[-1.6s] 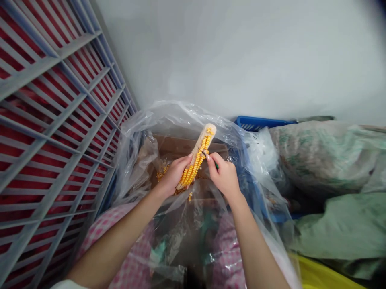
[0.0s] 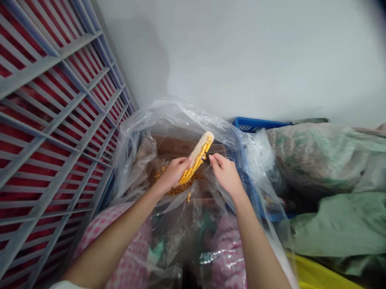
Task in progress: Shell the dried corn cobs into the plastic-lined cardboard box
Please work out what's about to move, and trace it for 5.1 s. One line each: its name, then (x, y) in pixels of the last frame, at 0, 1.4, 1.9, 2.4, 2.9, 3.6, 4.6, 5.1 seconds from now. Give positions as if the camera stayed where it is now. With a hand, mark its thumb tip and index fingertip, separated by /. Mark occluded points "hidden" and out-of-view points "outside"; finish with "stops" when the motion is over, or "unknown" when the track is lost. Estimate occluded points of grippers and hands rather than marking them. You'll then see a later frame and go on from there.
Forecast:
dried corn cob: (197, 158) (201, 156) (194, 160) (191, 152) (202, 154) (199, 157) (202, 155) (195, 156)
small green-handled pick tool: (210, 157) (212, 157) (208, 158) (214, 154) (217, 157) (213, 158) (218, 156) (218, 149)
left hand: (193, 157)/(196, 164) (195, 165)/(195, 163) (192, 161)/(190, 164) (188, 155)/(186, 155) (196, 165)/(194, 160) (194, 160)/(192, 160) (194, 163)/(193, 159) (191, 157)/(191, 160)
right hand: (211, 158)/(210, 166) (214, 158)/(209, 163) (211, 159)/(207, 163) (215, 155)/(209, 163) (219, 157)/(212, 167) (217, 160)/(213, 163) (220, 159)/(216, 163) (221, 151)/(216, 156)

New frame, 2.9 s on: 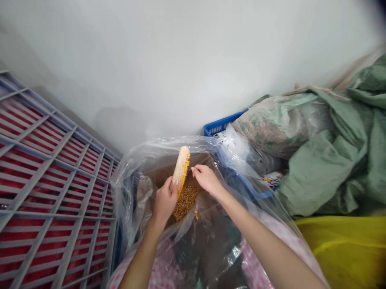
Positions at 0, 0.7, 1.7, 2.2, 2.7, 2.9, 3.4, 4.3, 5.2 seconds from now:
dried corn cob: (180, 173) (180, 176) (181, 173) (174, 177) (189, 178) (188, 179) (186, 180) (191, 179) (188, 174)
left hand: (177, 183)/(177, 180) (175, 181)/(177, 180) (176, 183)/(177, 179) (170, 179)/(174, 181) (183, 185)/(186, 183) (184, 185)/(188, 184) (180, 183)/(186, 185) (187, 187)/(190, 185) (183, 187)/(183, 182)
right hand: (193, 169)/(193, 178) (193, 171)/(194, 175) (195, 169)/(196, 174) (191, 163)/(192, 168) (189, 156)/(188, 161) (188, 155)/(190, 163) (189, 155)/(194, 165) (194, 152)/(200, 151) unknown

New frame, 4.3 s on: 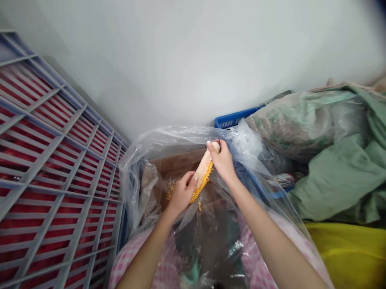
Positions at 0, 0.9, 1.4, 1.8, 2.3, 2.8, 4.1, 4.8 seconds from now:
dried corn cob: (203, 171) (199, 165) (202, 169) (189, 167) (197, 170) (201, 166) (182, 165) (171, 157)
small green-handled pick tool: hidden hidden hidden hidden hidden hidden (196, 152) (190, 174)
left hand: (198, 178)/(201, 177) (193, 178)/(193, 173) (197, 179)/(199, 178) (184, 171)/(188, 171) (195, 178)/(197, 178) (196, 179)/(197, 174) (179, 166)/(187, 170) (170, 164)/(176, 167)

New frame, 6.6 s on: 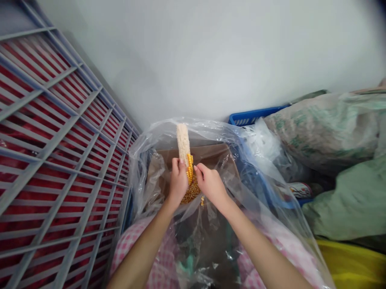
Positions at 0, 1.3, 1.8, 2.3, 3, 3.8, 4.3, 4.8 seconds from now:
dried corn cob: (185, 156) (186, 156) (181, 153) (188, 154) (188, 157) (194, 155) (214, 163) (209, 162)
small green-handled pick tool: (195, 168) (197, 165) (206, 163) (198, 164) (206, 153) (210, 169) hidden hidden
left hand: (182, 161)/(184, 166) (184, 163)/(185, 165) (178, 157)/(183, 164) (185, 164)/(189, 167) (183, 159)/(191, 164) (189, 167)/(192, 166) (202, 175)/(202, 179) (196, 169)/(198, 178)
right hand: (197, 168)/(196, 175) (199, 166)/(199, 173) (207, 161)/(209, 174) (198, 166)/(197, 174) (206, 152)/(203, 163) (223, 152)/(209, 158) (224, 154)/(211, 160) (225, 149)/(209, 157)

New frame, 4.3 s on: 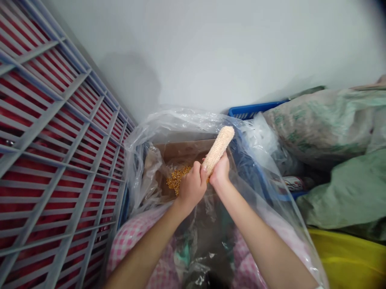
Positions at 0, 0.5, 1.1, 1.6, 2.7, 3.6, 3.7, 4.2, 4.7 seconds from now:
dried corn cob: (215, 157) (209, 156) (210, 153) (208, 155) (190, 151) (204, 159) (204, 158) (202, 161) (166, 149)
small green-handled pick tool: hidden hidden hidden hidden (214, 161) (213, 159) (212, 160) (203, 158) (193, 156)
left hand: (203, 168)/(202, 173) (197, 163)/(199, 172) (200, 167)/(200, 172) (195, 160)/(202, 167) (181, 150)/(194, 162) (205, 168)/(211, 174) (205, 166)/(209, 175) (195, 155)/(211, 174) (167, 143)/(174, 145)
right hand: (225, 148)/(211, 154) (226, 143)/(209, 151) (222, 147)/(208, 154) (224, 144)/(208, 153) (214, 145)/(208, 151) (209, 140)/(201, 147) (209, 141)/(202, 149) (203, 143)/(204, 150) (194, 159)/(189, 158)

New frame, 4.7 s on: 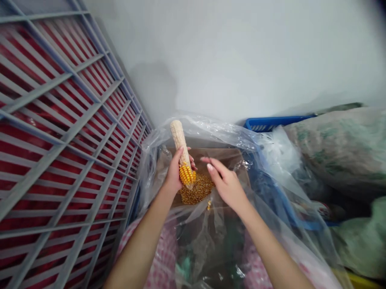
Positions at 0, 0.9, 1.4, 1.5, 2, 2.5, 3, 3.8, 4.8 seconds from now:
dried corn cob: (182, 153) (188, 151) (181, 164) (182, 166) (166, 159) (163, 160) (167, 162) stops
small green-handled pick tool: (209, 164) (207, 184) (200, 188) (200, 190) (202, 183) (200, 180) (198, 185) (204, 179) (201, 182)
left hand: (184, 148)/(190, 151) (197, 154)/(194, 158) (189, 149)/(185, 156) (188, 148)/(185, 155) (169, 144)/(168, 154) (158, 145)/(159, 152) (166, 148)/(165, 156) (164, 146)/(164, 153) (167, 147)/(167, 154)
right hand: (210, 167)/(204, 166) (206, 184)/(208, 190) (199, 188)/(204, 196) (199, 189)/(207, 197) (201, 184)/(208, 193) (202, 180)/(208, 190) (198, 187)/(203, 196) (206, 180)/(213, 189) (203, 183)/(213, 191)

